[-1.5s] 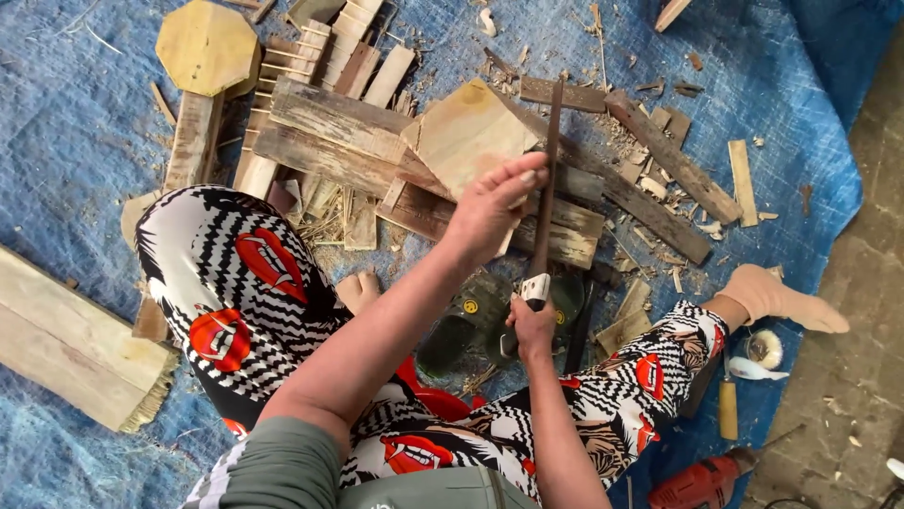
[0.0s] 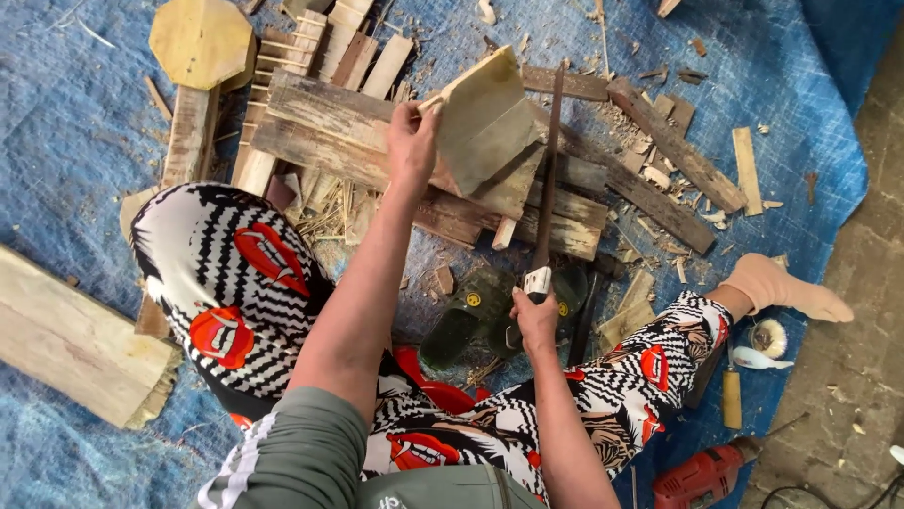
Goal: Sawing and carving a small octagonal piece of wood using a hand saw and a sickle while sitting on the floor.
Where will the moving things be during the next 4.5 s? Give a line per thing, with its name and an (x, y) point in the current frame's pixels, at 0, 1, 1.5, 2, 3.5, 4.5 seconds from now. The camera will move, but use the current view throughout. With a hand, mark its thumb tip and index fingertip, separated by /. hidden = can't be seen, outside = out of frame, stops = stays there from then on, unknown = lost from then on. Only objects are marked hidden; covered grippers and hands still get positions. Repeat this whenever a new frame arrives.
hand saw with black and white handle: (545, 209) (546, 212) (551, 211) (550, 212) (513, 212) (508, 209)
pale wooden board with trimmed corners: (480, 122) (495, 110) (459, 151) (449, 146) (437, 141) (434, 144)
left hand: (439, 106)/(430, 108) (406, 107)/(418, 109) (398, 99)/(407, 112) (395, 82)/(388, 85) (485, 148)/(471, 114) (484, 145)/(465, 112)

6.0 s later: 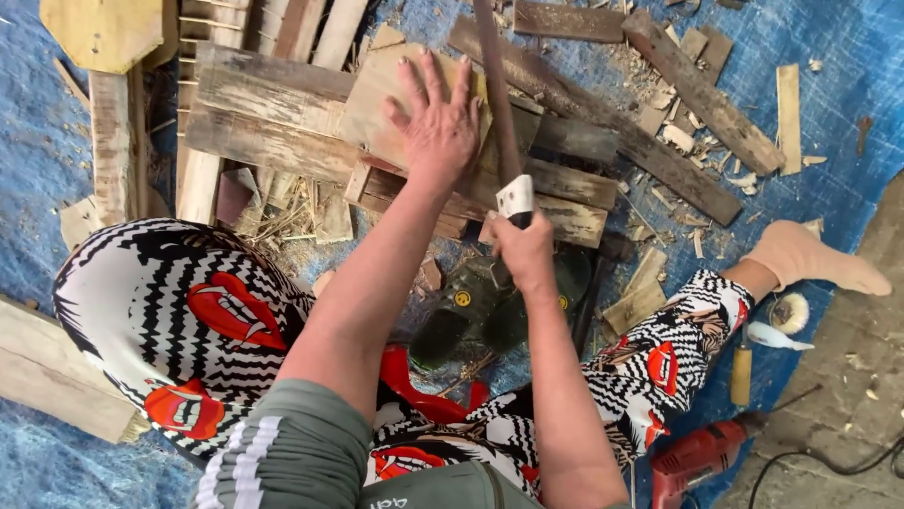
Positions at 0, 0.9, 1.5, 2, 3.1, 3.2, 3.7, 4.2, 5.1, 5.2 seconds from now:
hand saw with black and white handle: (500, 107) (508, 191) (502, 168) (498, 108) (506, 122) (500, 115) (520, 248) (507, 169) (520, 243) (524, 258)
left hand: (479, 101)/(462, 58) (473, 107)/(457, 65) (475, 112)/(458, 71) (484, 104)/(465, 62) (481, 111)/(468, 76) (488, 110)/(474, 76) (474, 117)/(468, 63) stops
right hand: (495, 219)/(501, 219) (504, 295)/(520, 274) (500, 272)/(516, 252) (500, 215)/(516, 195) (497, 218)/(525, 195) (494, 217)/(522, 190) (518, 356)/(534, 321) (506, 279)/(524, 249) (518, 353)/(535, 319) (526, 367)/(541, 333)

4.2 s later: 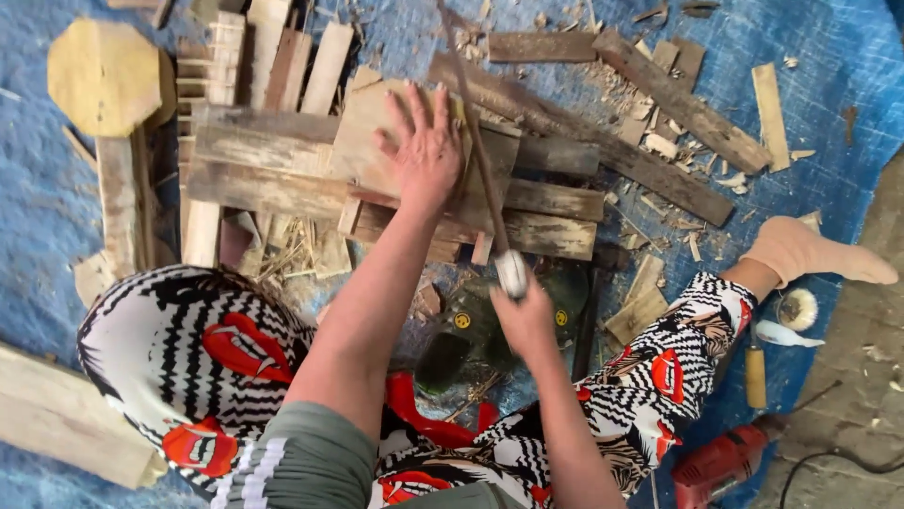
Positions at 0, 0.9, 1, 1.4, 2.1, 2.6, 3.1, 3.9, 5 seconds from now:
hand saw with black and white handle: (489, 187) (508, 258) (513, 273) (475, 125) (478, 117) (491, 144) (497, 213) (489, 137) (499, 176)
left hand: (451, 129)/(437, 87) (450, 130)/(439, 86) (458, 125)/(439, 87) (454, 132)/(440, 89) (459, 136)/(443, 91) (460, 133)/(443, 90) (453, 126)/(437, 81) (469, 121)/(444, 81) (469, 116)/(458, 77)
right hand: (495, 294)/(512, 263) (513, 368)/(529, 332) (521, 382)/(536, 347) (485, 234)/(499, 204) (490, 230)/(503, 203) (484, 245)/(504, 224) (498, 324)/(522, 287) (488, 246)/(506, 216) (496, 286)/(519, 256)

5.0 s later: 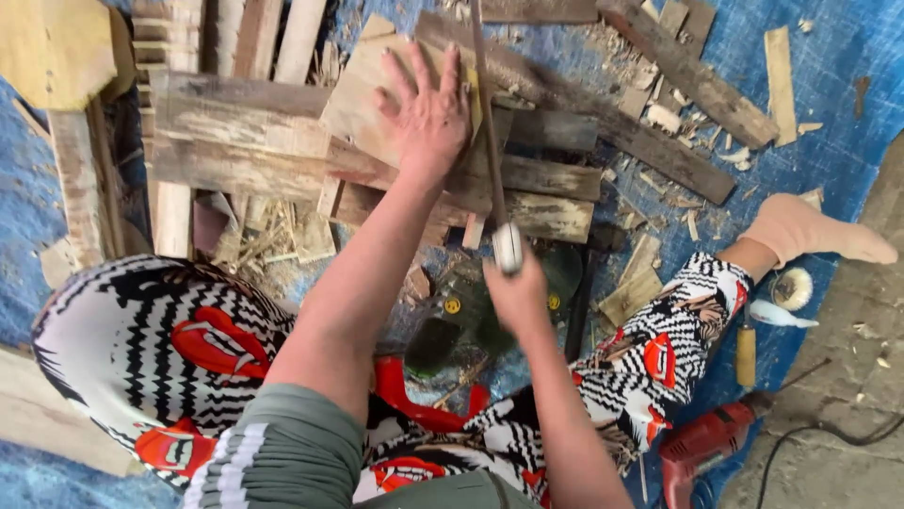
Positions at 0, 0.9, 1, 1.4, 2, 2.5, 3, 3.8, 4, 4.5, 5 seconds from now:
hand saw with black and white handle: (492, 153) (472, 114) (480, 133) (493, 214) (477, 139) (498, 239) (479, 102) (465, 70) (483, 166) (478, 92) (485, 138)
left hand: (460, 89)/(447, 46) (447, 97)/(431, 61) (452, 94)/(437, 56) (455, 86)/(432, 46) (454, 102)/(427, 59) (453, 94)/(426, 53) (447, 108)/(432, 57) (453, 100)/(431, 57) (451, 92)/(429, 48) (460, 104)/(438, 58) (452, 96)/(435, 53)
right hand: (488, 268)/(512, 237) (480, 212)/(511, 171) (486, 239)/(516, 198) (496, 324)/(524, 285) (490, 259)/(513, 213) (507, 353)/(534, 311) (485, 223)/(509, 171) (477, 197)/(499, 144) (486, 283)/(517, 241) (483, 206)/(512, 164) (484, 254)/(511, 213)

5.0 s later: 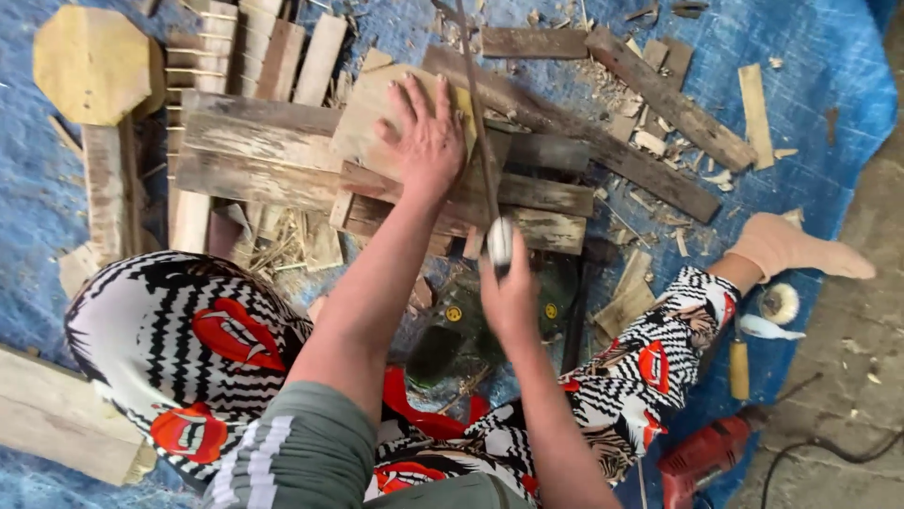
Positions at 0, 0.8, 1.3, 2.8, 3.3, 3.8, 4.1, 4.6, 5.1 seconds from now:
hand saw with black and white handle: (486, 156) (466, 77) (508, 263) (480, 81) (496, 105) (499, 224) (499, 187) (478, 105) (497, 186)
right hand: (485, 266)/(511, 226) (478, 184)/(498, 138) (509, 368)/(529, 334) (484, 187)/(502, 155) (489, 207)/(500, 193) (496, 329)/(525, 294) (501, 292)/(524, 257) (483, 220)/(508, 180) (507, 291)/(529, 259)

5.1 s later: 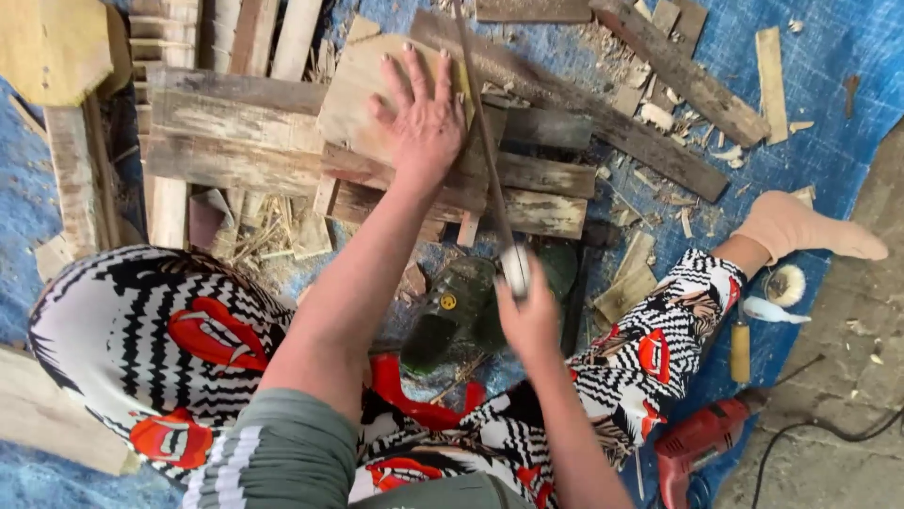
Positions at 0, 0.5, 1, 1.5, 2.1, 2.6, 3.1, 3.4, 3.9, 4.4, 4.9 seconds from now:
hand saw with black and white handle: (493, 177) (476, 88) (489, 156) (477, 101) (468, 61) (485, 129) (476, 64) (486, 58) (502, 198) (487, 59) (506, 199)
left hand: (458, 97)/(439, 53) (463, 91)/(438, 49) (463, 98)/(440, 54) (463, 98)/(433, 51) (462, 105)/(440, 58) (461, 100)/(435, 59) (469, 110)/(445, 63) (471, 105)/(444, 59) (473, 113)/(456, 65) (473, 115)/(451, 68) (475, 122)/(459, 75)
right hand: (503, 286)/(525, 253) (482, 208)/(509, 168) (495, 268)/(520, 236) (481, 222)/(506, 181) (486, 180)/(505, 141) (487, 244)/(516, 208) (484, 182)/(505, 142) (486, 175)/(500, 158) (496, 308)/(527, 284) (486, 173)/(500, 156) (506, 313)/(528, 286)

